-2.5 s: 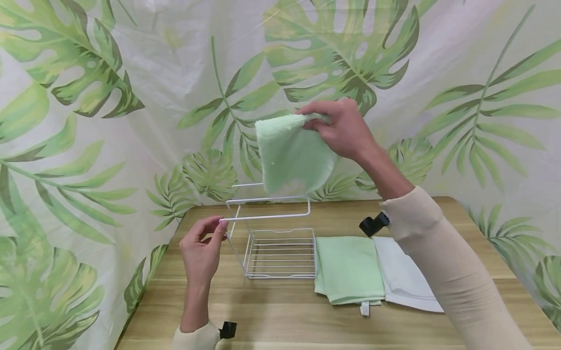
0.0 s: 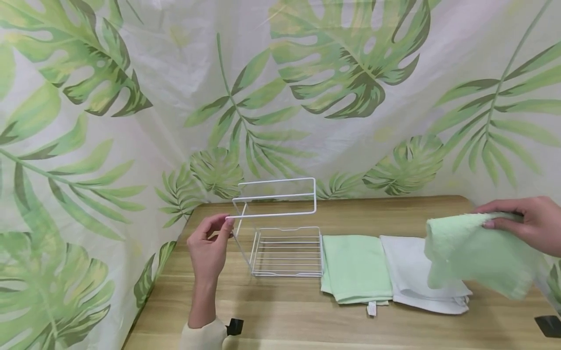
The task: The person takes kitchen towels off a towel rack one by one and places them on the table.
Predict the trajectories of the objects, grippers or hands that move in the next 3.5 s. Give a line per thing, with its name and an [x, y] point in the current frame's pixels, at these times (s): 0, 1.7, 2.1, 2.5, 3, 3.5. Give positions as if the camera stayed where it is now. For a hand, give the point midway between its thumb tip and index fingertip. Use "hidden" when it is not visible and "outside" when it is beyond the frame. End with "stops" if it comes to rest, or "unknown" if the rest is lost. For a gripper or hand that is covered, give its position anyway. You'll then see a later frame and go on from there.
light green kitchen towel: [480, 253] hidden [508, 290] [499, 282] [492, 279] [487, 278]

